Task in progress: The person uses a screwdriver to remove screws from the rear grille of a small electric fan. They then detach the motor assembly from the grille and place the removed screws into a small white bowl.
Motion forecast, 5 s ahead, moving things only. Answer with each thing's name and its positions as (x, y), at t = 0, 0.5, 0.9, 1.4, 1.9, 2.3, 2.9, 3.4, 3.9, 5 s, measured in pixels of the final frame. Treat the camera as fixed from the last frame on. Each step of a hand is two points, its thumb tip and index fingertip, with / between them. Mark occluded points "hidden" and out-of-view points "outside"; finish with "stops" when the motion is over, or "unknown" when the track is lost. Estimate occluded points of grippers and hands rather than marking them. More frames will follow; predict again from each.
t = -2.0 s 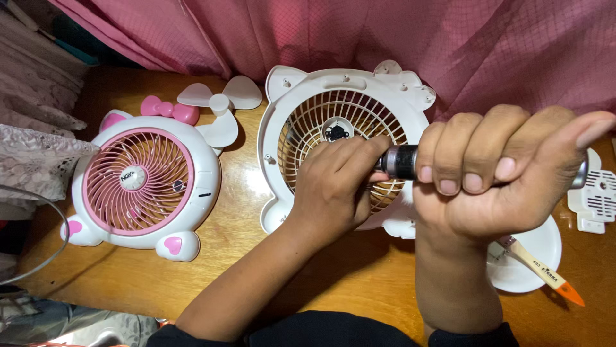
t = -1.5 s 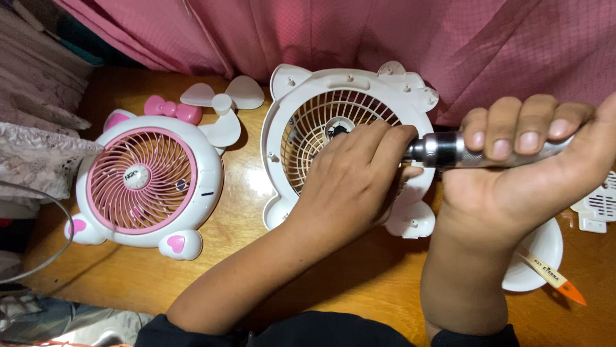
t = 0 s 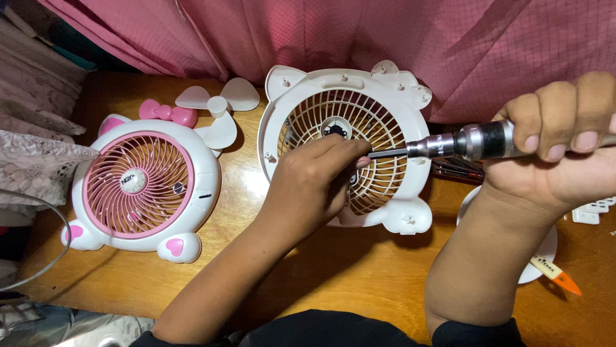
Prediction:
silver and black screwdriver: (496, 141) (493, 144) (485, 148) (475, 164) (482, 167) (487, 173) (471, 168) (462, 163) (459, 158) (491, 182)
left hand: (356, 165)/(367, 145) (360, 158)/(360, 143) (345, 156)/(349, 155) (419, 196)/(418, 166) (420, 197)/(403, 180) (422, 200)/(405, 184) (412, 191)/(401, 173) (410, 189)/(394, 173) (409, 180)/(388, 174) (427, 204)/(416, 192)
right hand: outside/(600, 145) outside/(595, 157) outside/(584, 159) outside/(559, 154) outside/(567, 164) outside/(575, 170) outside/(565, 161) (603, 94)/(545, 159) (603, 93)/(539, 153) (611, 201)/(588, 208)

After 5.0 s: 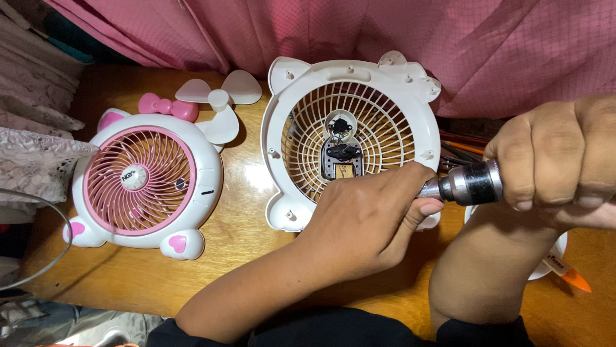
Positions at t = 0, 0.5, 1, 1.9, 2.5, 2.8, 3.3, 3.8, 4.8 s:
silver and black screwdriver: (505, 179) (506, 179) (486, 153) (435, 121) (456, 150) (436, 144) (428, 136) (439, 127) (430, 111)
left hand: (438, 203)/(425, 189) (441, 207)/(428, 178) (364, 181)/(401, 143) (340, 173)/(335, 168) (394, 173)/(386, 159) (382, 163)/(377, 150) (349, 149)/(360, 129) (366, 166)/(359, 125) (339, 190)/(334, 177)
right hand: outside/(606, 204) outside/(609, 207) outside/(572, 142) (520, 57)/(469, 111) outside/(539, 135) (593, 101)/(500, 142) (558, 114)/(476, 129) (572, 88)/(492, 114) (462, 50)/(459, 79)

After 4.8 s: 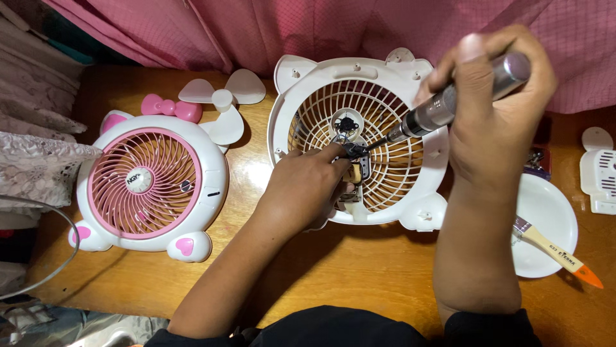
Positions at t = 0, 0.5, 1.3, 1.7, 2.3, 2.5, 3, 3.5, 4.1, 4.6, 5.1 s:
silver and black screwdriver: (438, 109) (440, 114) (437, 83) (437, 89) (428, 90) (432, 98) (422, 90) (421, 91) (430, 86) (509, 88) (481, 86)
left hand: (344, 189)/(338, 176) (338, 187)/(338, 177) (348, 186)/(344, 167) (350, 184)/(345, 166) (353, 184)/(346, 165) (357, 180)/(348, 164) (374, 150)/(376, 130) (370, 145)/(374, 127) (384, 146)/(376, 128) (422, 130)/(419, 99) (392, 135)/(380, 128)
right hand: (472, 47)/(467, 76) (426, 106)/(457, 55) (426, 78)/(479, 0) (408, 82)/(458, 46) (395, 93)/(432, 64) (404, 110)/(432, 54) (408, 91)/(436, 58) (407, 88)/(441, 54) (417, 83)/(459, 46) (546, 57)/(590, 49) (531, 59)/(534, 41)

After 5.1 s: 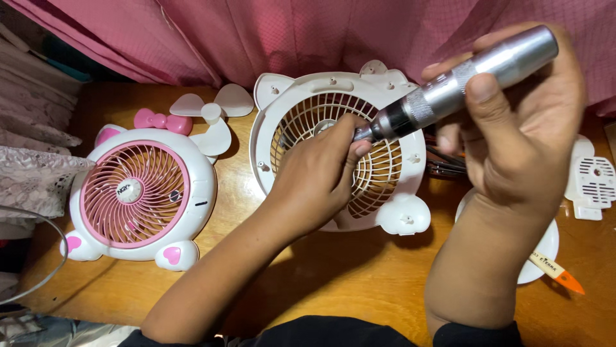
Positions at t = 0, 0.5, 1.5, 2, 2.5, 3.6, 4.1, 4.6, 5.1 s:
silver and black screwdriver: (443, 96) (440, 131) (436, 148) (453, 137) (419, 131) (404, 119) (399, 100) (408, 103) (421, 104)
left hand: (368, 144)/(357, 138) (378, 163)/(368, 152) (371, 165)/(363, 167) (368, 168)/(387, 131) (332, 182)/(363, 147) (340, 181)/(360, 143) (328, 183)/(328, 152) (315, 177)/(327, 159) (329, 179)/(331, 155)
right hand: (479, 72)/(483, 55) (562, 68)/(506, 104) (548, 86)/(510, 132) (582, 84)/(521, 126) (485, 74)/(449, 132) (389, 89)/(423, 106) (391, 98)/(414, 48) (394, 108)/(428, 43) (391, 115)/(419, 64)

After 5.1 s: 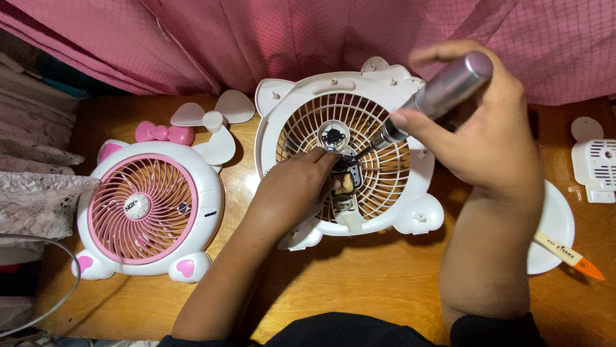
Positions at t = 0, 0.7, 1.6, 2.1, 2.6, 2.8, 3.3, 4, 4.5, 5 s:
silver and black screwdriver: (424, 106) (392, 107) (345, 68) (347, 69) (357, 70) (355, 66) (369, 69) (374, 74) (373, 62) (376, 63)
white rear fan grille with motor: (345, 153) (339, 156) (318, 145) (320, 141) (315, 137) (313, 138) (319, 140) stops
left hand: (333, 184)/(333, 159) (326, 190)/(328, 151) (316, 172)/(304, 135) (316, 169)/(316, 142) (317, 167)/(316, 134) (321, 169)/(320, 121) (321, 171)/(325, 134) (333, 168)/(329, 136) (332, 161)/(330, 135) (327, 160)/(330, 136)
right hand: (393, 119)/(419, 66) (360, 127)/(384, 85) (324, 91)/(340, 54) (327, 95)/(337, 15) (334, 89)/(365, 9) (352, 90)/outside (340, 89)/outside (339, 84)/(362, 64) (355, 86)/(359, 49) (345, 88)/(366, 27)

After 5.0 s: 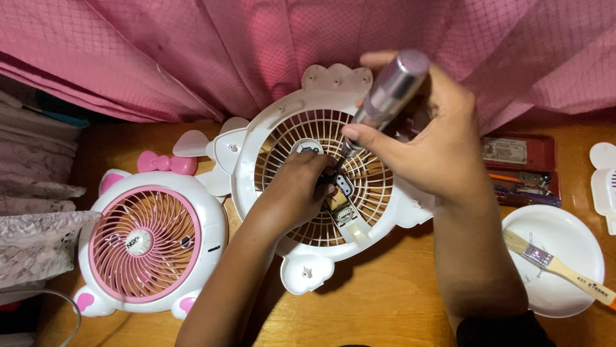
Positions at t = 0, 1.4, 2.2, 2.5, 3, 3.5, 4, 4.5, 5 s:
silver and black screwdriver: (378, 108) (351, 108) (362, 110) (353, 114) (351, 119) (368, 126) (359, 116) (351, 126) (359, 126)
right hand: (347, 134)/(366, 71) (345, 120)/(368, 56) (344, 114)/(380, 49) (330, 135)/(370, 68) (326, 124)/(357, 64) (353, 131)/(377, 84) (352, 130)/(347, 85) (325, 151)/(344, 104) (323, 142)/(340, 92)

